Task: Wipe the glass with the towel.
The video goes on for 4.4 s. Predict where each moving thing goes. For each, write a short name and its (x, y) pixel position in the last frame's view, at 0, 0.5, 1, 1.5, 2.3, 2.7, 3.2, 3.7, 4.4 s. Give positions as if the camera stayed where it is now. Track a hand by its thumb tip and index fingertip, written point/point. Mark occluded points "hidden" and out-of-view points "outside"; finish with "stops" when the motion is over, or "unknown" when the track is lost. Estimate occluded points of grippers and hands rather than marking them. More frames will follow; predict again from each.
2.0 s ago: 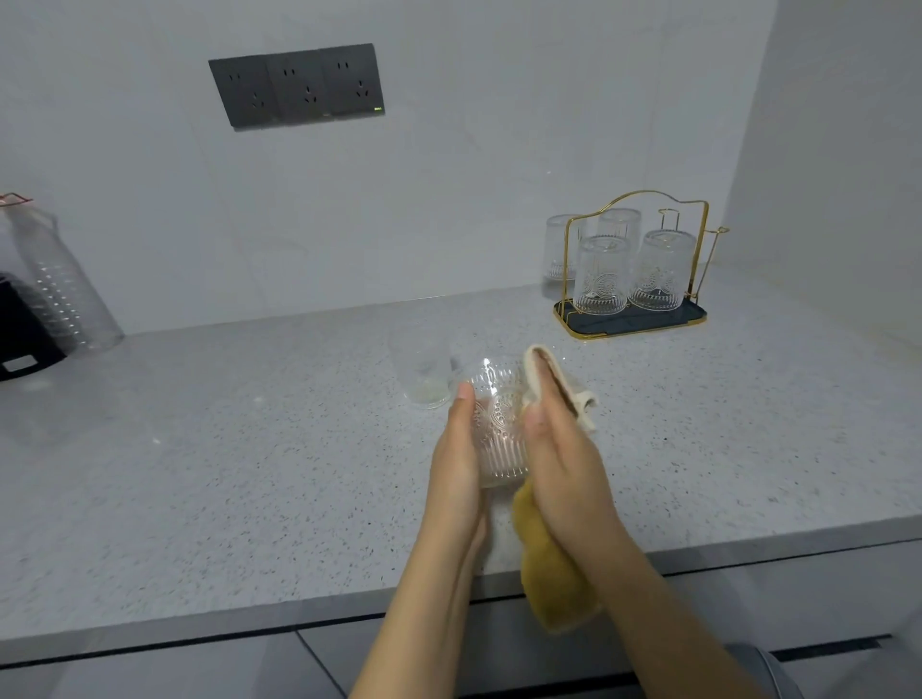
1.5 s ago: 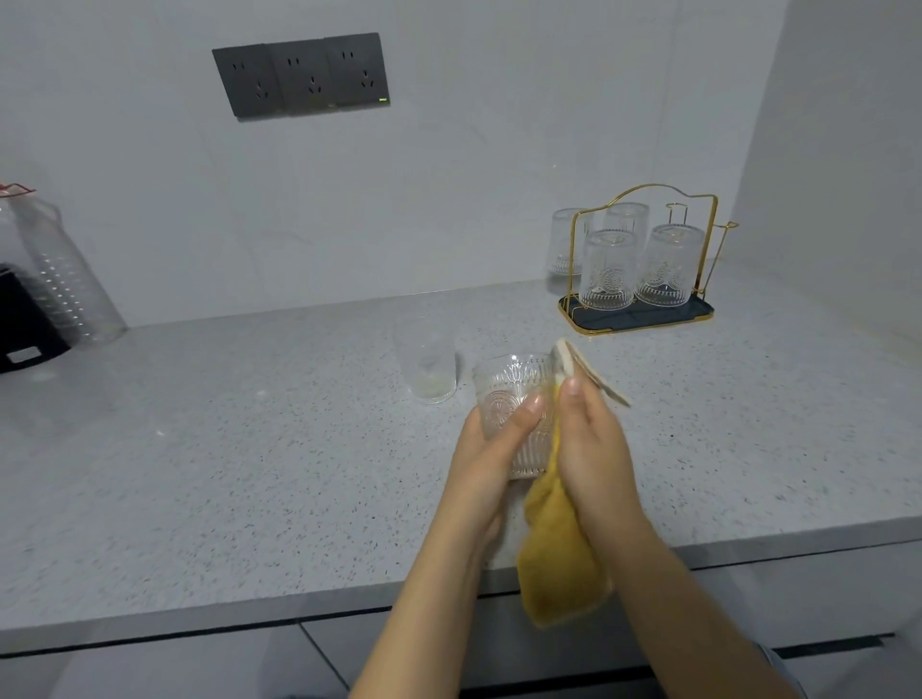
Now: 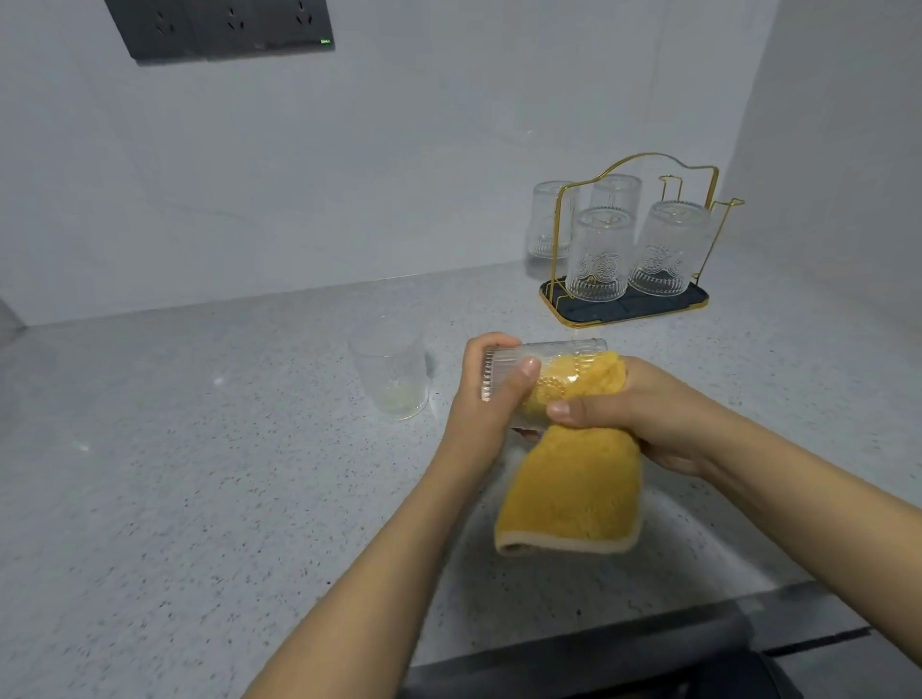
clear ribbed glass: (545, 382) (559, 426) (551, 390) (562, 377) (556, 391) (560, 378) (554, 398) (558, 428) (554, 414)
yellow towel: (573, 473) (578, 526) (585, 476) (613, 451) (597, 483) (611, 443) (604, 478) (596, 527) (604, 506)
left hand: (535, 358)/(527, 341) (548, 368)/(557, 395) (526, 350)/(537, 347) (539, 356)/(539, 331) (516, 343)/(534, 360) (528, 348)/(538, 332) (522, 343)/(564, 397) (543, 366)/(554, 412) (537, 359)/(560, 397)
right hand: (551, 417)/(529, 386) (544, 509)/(542, 480) (560, 447)/(521, 407) (573, 400)/(541, 384) (546, 451)/(515, 408) (565, 411)/(536, 384) (553, 446)/(532, 425) (551, 491)/(542, 472) (552, 467)/(548, 455)

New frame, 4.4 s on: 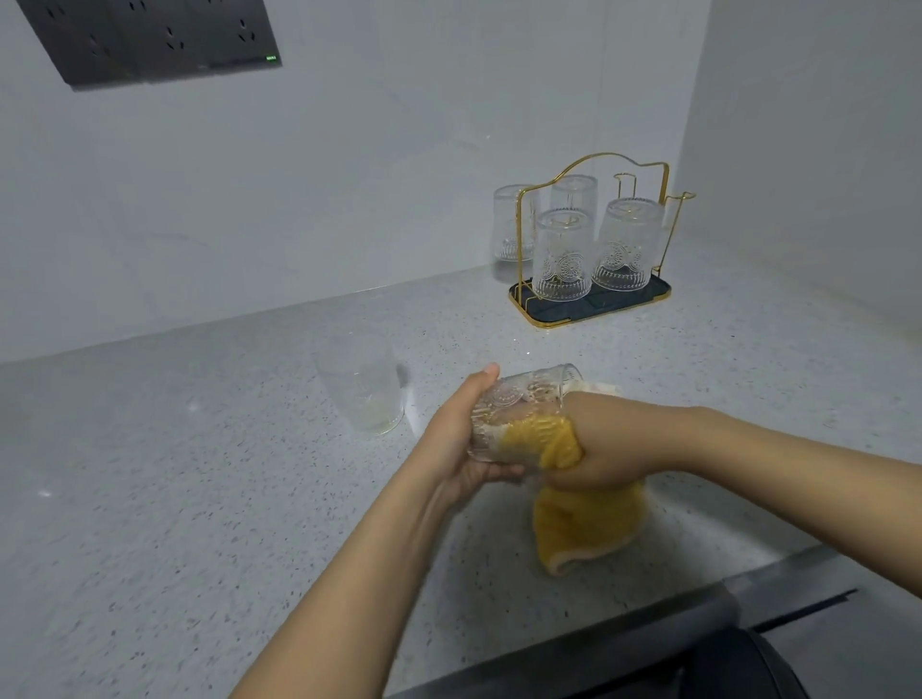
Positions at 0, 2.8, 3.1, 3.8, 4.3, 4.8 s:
clear ribbed glass: (527, 417) hidden (501, 393) (526, 382) (513, 372) (512, 373)
yellow towel: (582, 504) (482, 484) (557, 472) (568, 431) (550, 421) (552, 423)
right hand: (529, 470)/(524, 459) (548, 380)/(505, 387) (575, 344)/(536, 355) (564, 299)/(582, 358) (547, 296)/(567, 353) (548, 295)/(567, 353)

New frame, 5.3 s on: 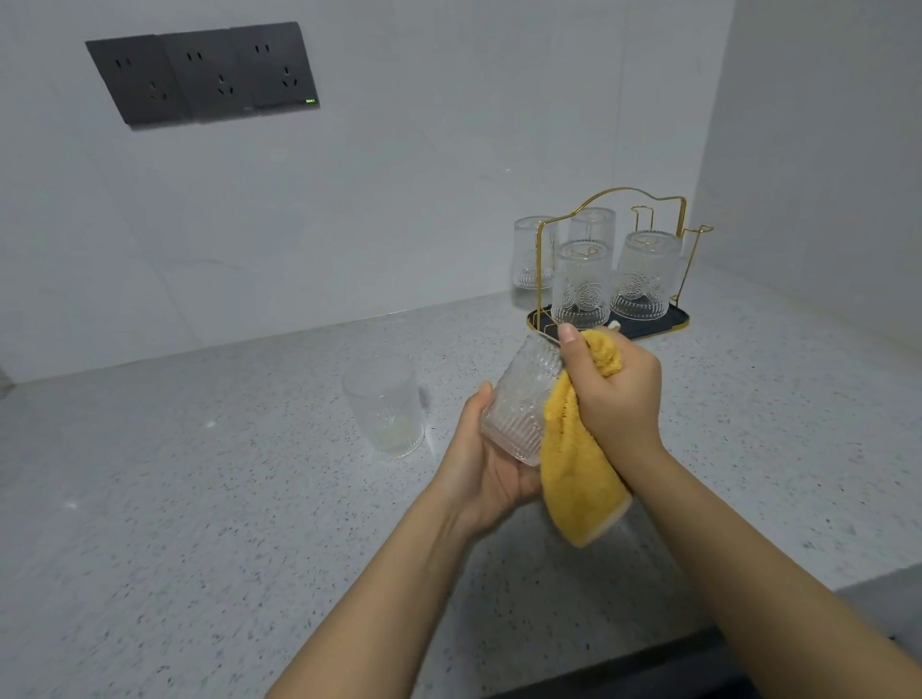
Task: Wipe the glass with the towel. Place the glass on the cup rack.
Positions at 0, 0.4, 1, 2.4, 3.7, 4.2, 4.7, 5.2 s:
clear ribbed glass: (530, 399) (523, 405) (545, 392) (650, 162) (641, 232) (639, 221) stops
yellow towel: (578, 454) (564, 455) (597, 449) (693, 301) (722, 294) (694, 321) (643, 403) (562, 506)
left hand: (489, 382)/(557, 391) (489, 388)/(545, 395) (514, 383)/(537, 385) (658, 140)/(638, 114) (656, 220)/(651, 203) (656, 156)/(629, 166) (586, 210)/(592, 214) (442, 397)/(386, 347)
right hand: (565, 324)/(583, 380) (556, 334)/(575, 386) (604, 334)/(603, 366) (678, 279)/(680, 302) (697, 278)/(692, 285) (696, 282)/(694, 316) (640, 291)/(640, 324) (564, 365)/(544, 375)

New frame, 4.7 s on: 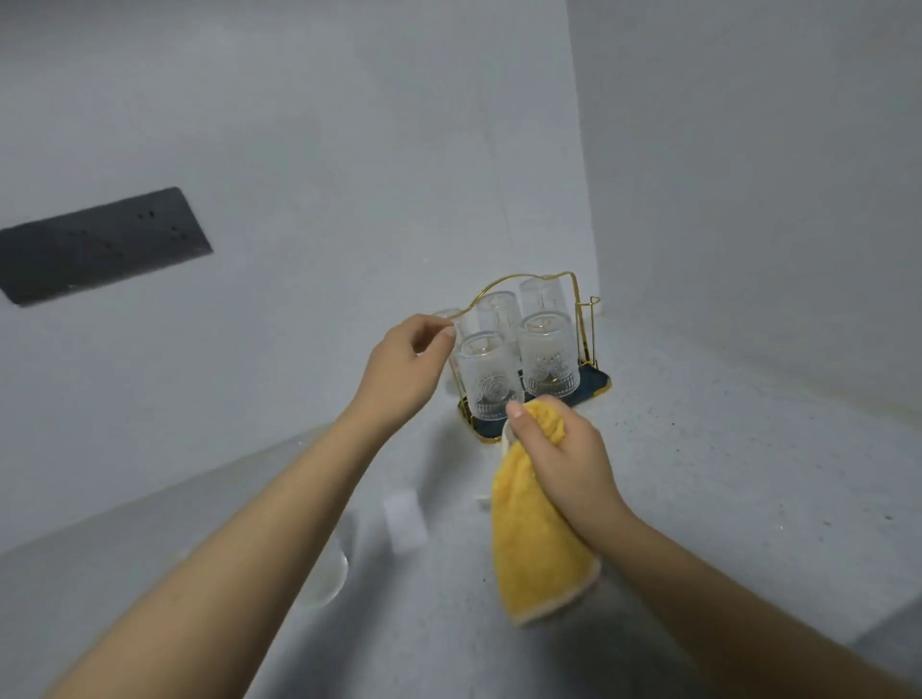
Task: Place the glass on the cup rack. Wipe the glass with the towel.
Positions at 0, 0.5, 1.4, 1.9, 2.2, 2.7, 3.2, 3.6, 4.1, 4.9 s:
clear ribbed glass: (317, 565) (317, 565) (332, 550) (345, 559) (340, 553) (349, 543) (361, 555) (337, 547) (318, 549) (313, 560)
yellow towel: (534, 526) (462, 677) (359, 658) (382, 658) (378, 667) (394, 653) (428, 644) (374, 658) (349, 664) (363, 673)
left hand: (450, 328)/(458, 328) (333, 554)/(268, 509) (326, 518)/(349, 501) (339, 526)/(368, 515) (330, 524)/(361, 515) (309, 523)/(333, 511) (349, 531)/(371, 514) (335, 531)/(358, 513) (317, 528)/(340, 516) (314, 531)/(334, 511)
right hand: (510, 403)/(518, 437) (437, 507)/(424, 518) (319, 543)/(304, 506) (343, 529)/(332, 490) (343, 554)/(333, 505) (366, 524)/(359, 494) (396, 494)/(370, 522) (353, 525)/(353, 479) (323, 555)/(316, 500) (332, 559)/(336, 505)

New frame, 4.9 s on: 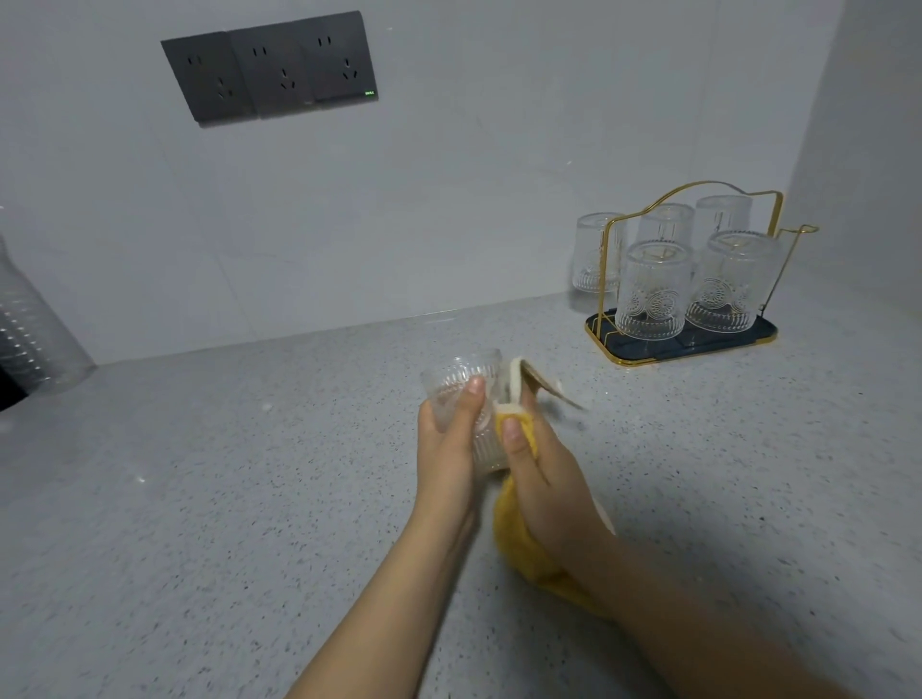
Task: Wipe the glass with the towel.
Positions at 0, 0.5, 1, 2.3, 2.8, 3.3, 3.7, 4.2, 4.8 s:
clear ribbed glass: (470, 412) (474, 410) (483, 414) (525, 501) (539, 445) (561, 437) (552, 472) (540, 453) (542, 439)
yellow towel: (519, 519) (517, 521) (524, 519) (642, 547) (617, 541) (641, 513) (635, 573) (615, 566) (616, 542)
left hand: (489, 383)/(496, 374) (483, 380)/(481, 378) (490, 378)/(477, 387) (548, 474)/(559, 476) (489, 397)/(517, 409) (506, 390)/(533, 380) (521, 406)/(545, 451) (498, 395)/(526, 424) (497, 387)/(522, 409)
right hand: (506, 412)/(503, 368) (507, 411)/(511, 367) (519, 406)/(522, 359) (558, 550)/(518, 517) (550, 499)/(496, 446) (571, 466)/(538, 452) (534, 533)/(509, 509) (518, 528)/(484, 469) (515, 501)/(495, 471)

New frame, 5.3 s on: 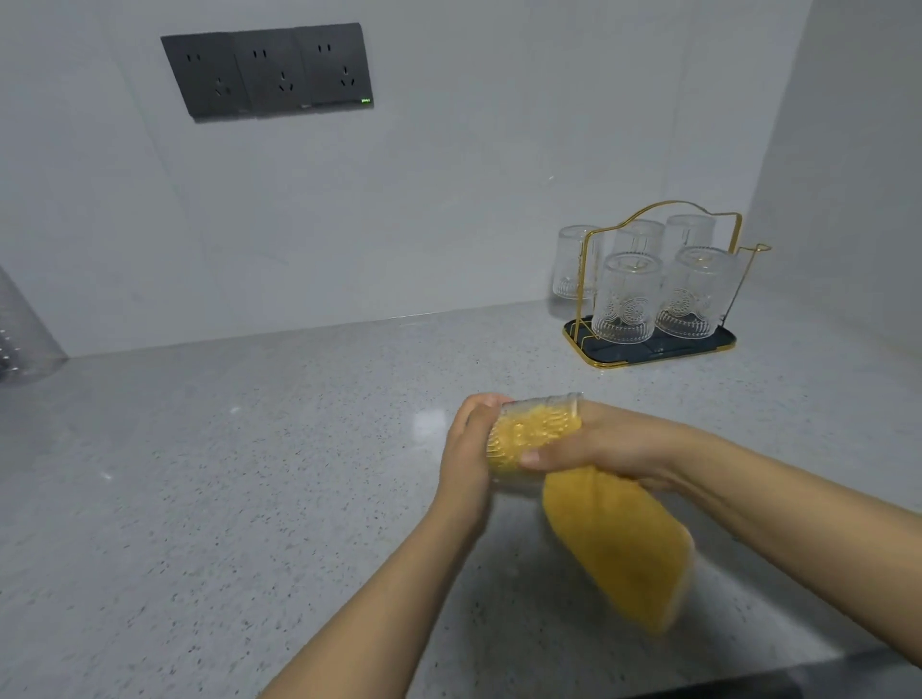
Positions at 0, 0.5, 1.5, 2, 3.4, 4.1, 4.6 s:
clear ribbed glass: (533, 438) (540, 426) (538, 453) (538, 467) (468, 397) (485, 407) (518, 445)
yellow towel: (605, 519) (627, 504) (654, 536) (640, 476) (484, 523) (544, 475) (579, 485)
left hand: (499, 392)/(519, 402) (510, 394)/(521, 376) (520, 397)/(554, 441) (558, 464)/(573, 431) (480, 381)/(481, 383) (515, 403)/(474, 374) (534, 422)/(522, 419)
right hand: (518, 466)/(488, 430) (546, 445)/(508, 419) (539, 508)/(523, 486) (564, 462)/(555, 413) (529, 408)/(490, 427) (582, 369)/(569, 361) (563, 343)/(544, 403)

